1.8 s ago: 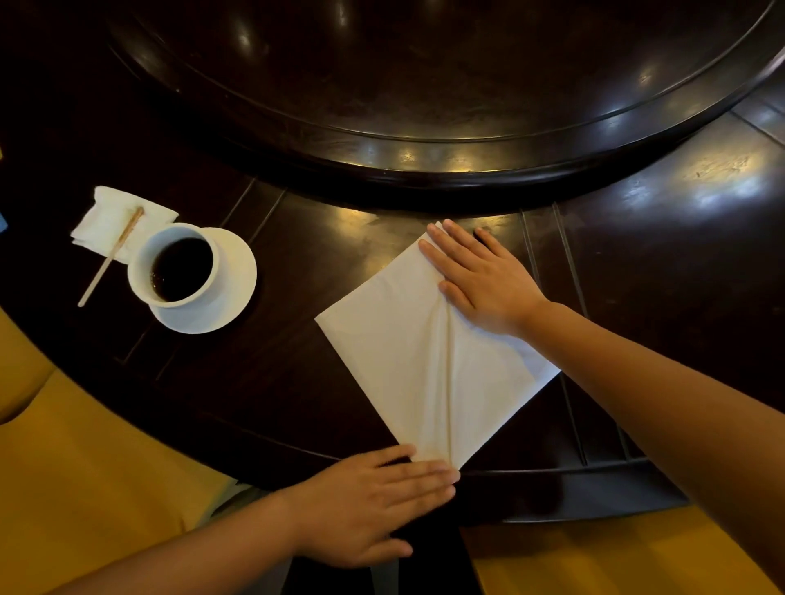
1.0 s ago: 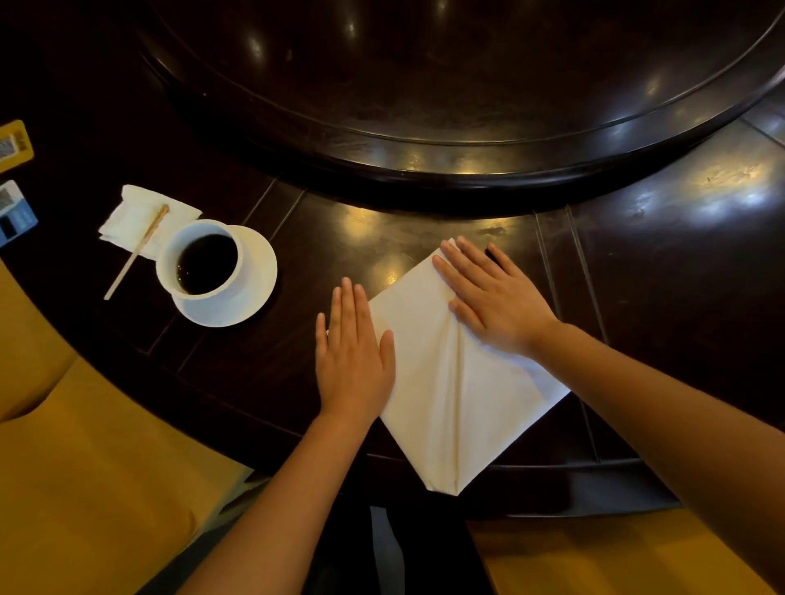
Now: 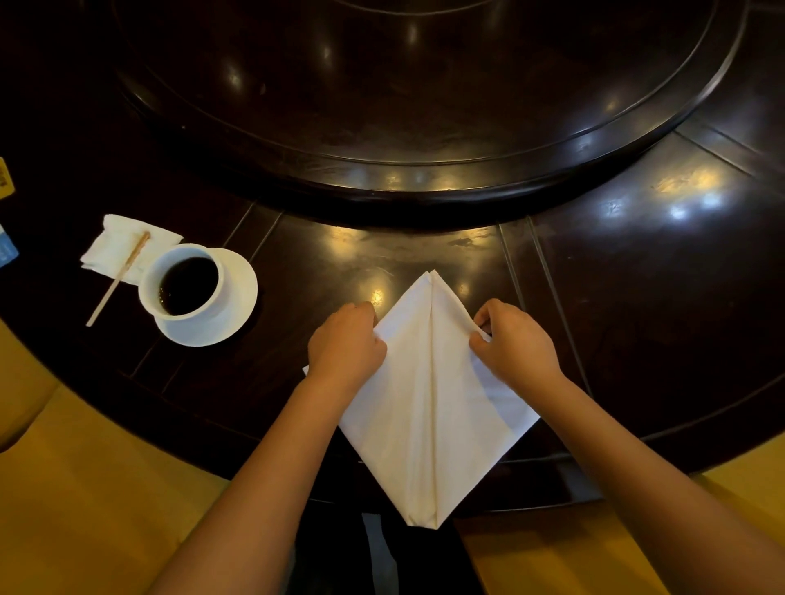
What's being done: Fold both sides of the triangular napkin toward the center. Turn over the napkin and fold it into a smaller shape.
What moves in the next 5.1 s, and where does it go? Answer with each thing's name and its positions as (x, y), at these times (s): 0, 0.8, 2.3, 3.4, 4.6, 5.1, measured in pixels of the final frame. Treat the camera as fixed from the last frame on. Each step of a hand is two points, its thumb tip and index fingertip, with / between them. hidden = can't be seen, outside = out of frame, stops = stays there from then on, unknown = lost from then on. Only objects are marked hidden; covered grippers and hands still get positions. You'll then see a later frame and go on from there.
white cloth napkin: (429, 393) (460, 282) (423, 346) (432, 336) (426, 324) (429, 317)
left hand: (377, 328)/(372, 324) (352, 291)/(367, 272) (427, 395)/(433, 340) (411, 417)/(423, 395) (370, 314)/(376, 305) (376, 307)/(377, 299)
right hand: (469, 331)/(475, 318) (549, 329)/(534, 307) (416, 284)/(411, 241) (467, 413)/(461, 395) (477, 307)/(470, 309) (481, 299)/(479, 290)

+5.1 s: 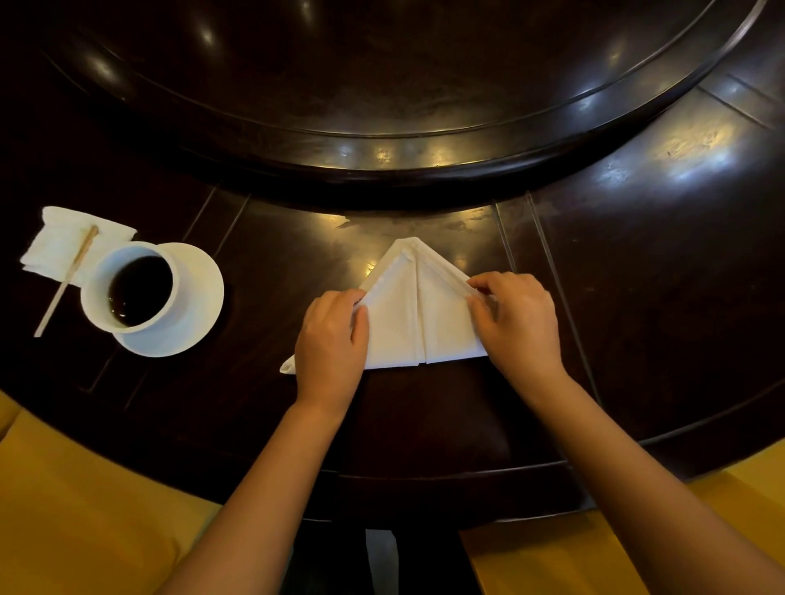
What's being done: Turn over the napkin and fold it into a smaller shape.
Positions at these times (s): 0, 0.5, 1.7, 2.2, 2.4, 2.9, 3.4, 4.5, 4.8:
white cloth napkin: (417, 315) (414, 311) (411, 316) (401, 319) (396, 319) (387, 315) (400, 306) (382, 331) (372, 350)
left hand: (357, 306)/(359, 295) (368, 305)/(358, 270) (386, 305)/(372, 259) (360, 406)/(341, 352) (378, 444)/(349, 387) (409, 357)/(370, 298) (427, 327)/(374, 270) (317, 242)/(345, 272) (342, 263)/(337, 274)
right hand: (475, 293)/(473, 282) (461, 284)/(464, 279) (397, 298)/(389, 254) (380, 312)/(359, 268) (374, 316)/(344, 279) (408, 278)/(401, 229) (476, 245)/(492, 218) (426, 291)/(426, 284) (365, 416)/(361, 411)

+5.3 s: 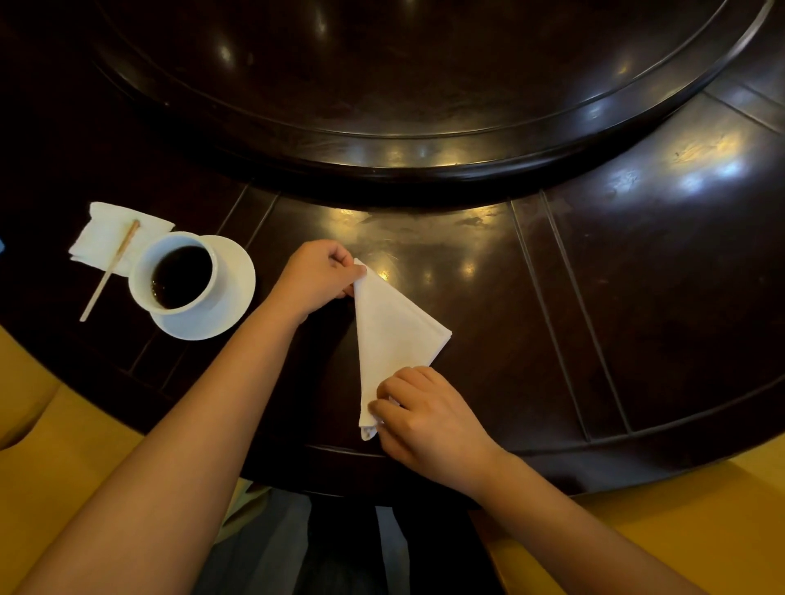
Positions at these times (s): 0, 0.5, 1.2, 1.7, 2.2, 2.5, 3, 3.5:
white cloth napkin: (392, 343) (390, 347) (394, 347) (396, 357) (388, 356) (345, 337) (299, 313) (297, 308)
left hand: (360, 267)/(354, 271) (360, 260)/(352, 247) (394, 360)/(375, 316) (372, 389)/(376, 344) (410, 418)/(394, 368) (368, 395)/(352, 348) (324, 363)/(310, 321) (323, 364)/(311, 319)
right hand: (377, 417)/(382, 414) (399, 373)/(411, 307) (413, 364)/(418, 310) (418, 384)/(422, 340) (404, 365)/(382, 325) (360, 345)/(341, 306) (319, 321)/(301, 283) (311, 319)/(295, 281)

